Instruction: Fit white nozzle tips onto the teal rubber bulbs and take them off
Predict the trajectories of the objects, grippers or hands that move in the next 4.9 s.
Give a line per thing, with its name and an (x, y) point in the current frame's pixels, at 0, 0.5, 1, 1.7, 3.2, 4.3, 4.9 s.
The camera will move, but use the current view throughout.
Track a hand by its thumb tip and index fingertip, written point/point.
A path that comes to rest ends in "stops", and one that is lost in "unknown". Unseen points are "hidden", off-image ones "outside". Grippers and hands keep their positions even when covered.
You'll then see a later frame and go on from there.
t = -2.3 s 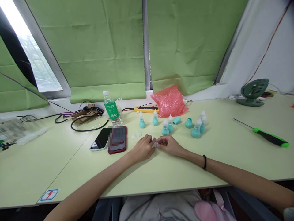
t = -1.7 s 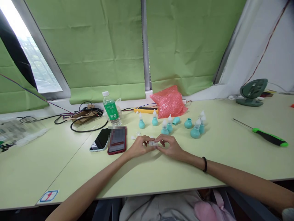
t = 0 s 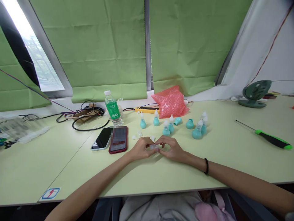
teal rubber bulb: (178, 121) (178, 121) (178, 121) (178, 121) (177, 92) (166, 147) (166, 149)
clear plastic nozzle base: (155, 147) (160, 142) (159, 145) (162, 147) (156, 145) (156, 147) (156, 149)
clear plastic nozzle base: (135, 138) (141, 137) (146, 137) hidden hidden (148, 139) (148, 139)
left hand: (159, 150)/(155, 151) (141, 132)/(145, 129) (145, 139)/(148, 136) (154, 144)/(157, 144) (155, 148)/(159, 143) (158, 149)/(153, 152) (158, 153)/(154, 154)
right hand: (159, 149)/(155, 146) (160, 145)/(159, 142) (159, 147)/(158, 145) (161, 138)/(160, 140) (172, 95)/(179, 92) (162, 151)/(162, 147) (165, 150)/(161, 149)

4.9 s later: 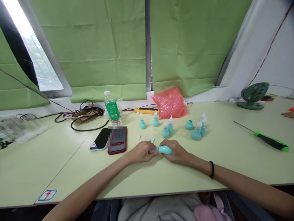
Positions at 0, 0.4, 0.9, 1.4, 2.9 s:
teal rubber bulb: (165, 150) (166, 150) (169, 141) (168, 143) (167, 146)
clear plastic nozzle base: (156, 150) (158, 151) (160, 139) (159, 141) (160, 144)
left hand: (158, 154)/(153, 155) (159, 154)/(156, 153) (152, 142)/(155, 132) (150, 142)/(155, 141) (155, 141)/(157, 141)
right hand: (164, 151)/(161, 151) (164, 157)/(162, 155) (162, 145)/(165, 143) (162, 146)/(164, 145) (161, 149)/(167, 152)

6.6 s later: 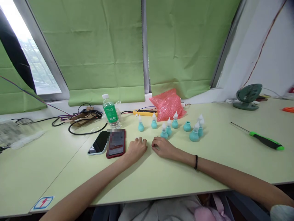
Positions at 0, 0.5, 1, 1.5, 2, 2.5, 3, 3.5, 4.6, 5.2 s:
left hand: (146, 144)/(145, 142) (151, 150)/(152, 146) (151, 149)/(152, 147) stops

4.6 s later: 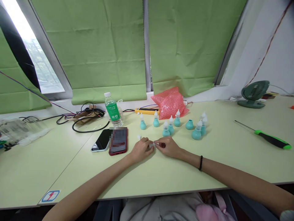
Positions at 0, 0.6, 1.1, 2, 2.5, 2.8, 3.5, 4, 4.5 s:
left hand: (153, 147)/(153, 146) (154, 147)/(153, 147) (153, 147)/(152, 148) (153, 147)/(152, 147) (153, 147)/(152, 147) (153, 147)/(152, 147) (153, 146)/(152, 147) (153, 146)/(153, 148) (153, 146)/(154, 140)

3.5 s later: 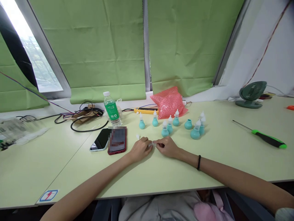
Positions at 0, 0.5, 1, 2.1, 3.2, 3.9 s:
left hand: (152, 146)/(151, 147) (152, 146)/(151, 147) (151, 145)/(153, 140) (154, 146)/(155, 140) (153, 149)/(152, 143) (152, 143)/(153, 139)
right hand: (158, 144)/(152, 144) (158, 146)/(151, 144) (155, 145)/(151, 140) (155, 145)/(153, 140) (156, 148)/(152, 143) (186, 123)/(186, 119)

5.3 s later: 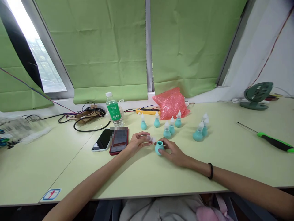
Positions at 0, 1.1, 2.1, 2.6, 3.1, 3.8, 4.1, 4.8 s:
teal rubber bulb: (159, 148) (164, 148) (165, 147) (166, 145) (167, 146) (167, 148) (168, 148) (170, 145)
clear plastic nozzle base: (151, 140) (157, 146) (155, 146) (158, 144) (159, 143) (159, 145) (160, 147) (164, 144)
white nozzle tip: (139, 137) (139, 137) hidden hidden (153, 140) (155, 144) (156, 145) (158, 138)
left hand: (150, 138)/(150, 135) (158, 148)/(159, 151) (148, 135)/(153, 133) (143, 139)/(144, 139) (154, 141)/(156, 138) (155, 143)/(157, 142) (155, 145)/(158, 144) (161, 145)/(164, 140)
right hand: (160, 151)/(157, 146) (164, 149)/(162, 148) (159, 152)/(161, 153) (161, 151)/(161, 150) (161, 148)/(162, 148) (162, 150)/(163, 151) (161, 153)/(162, 153) (161, 149)/(163, 150)

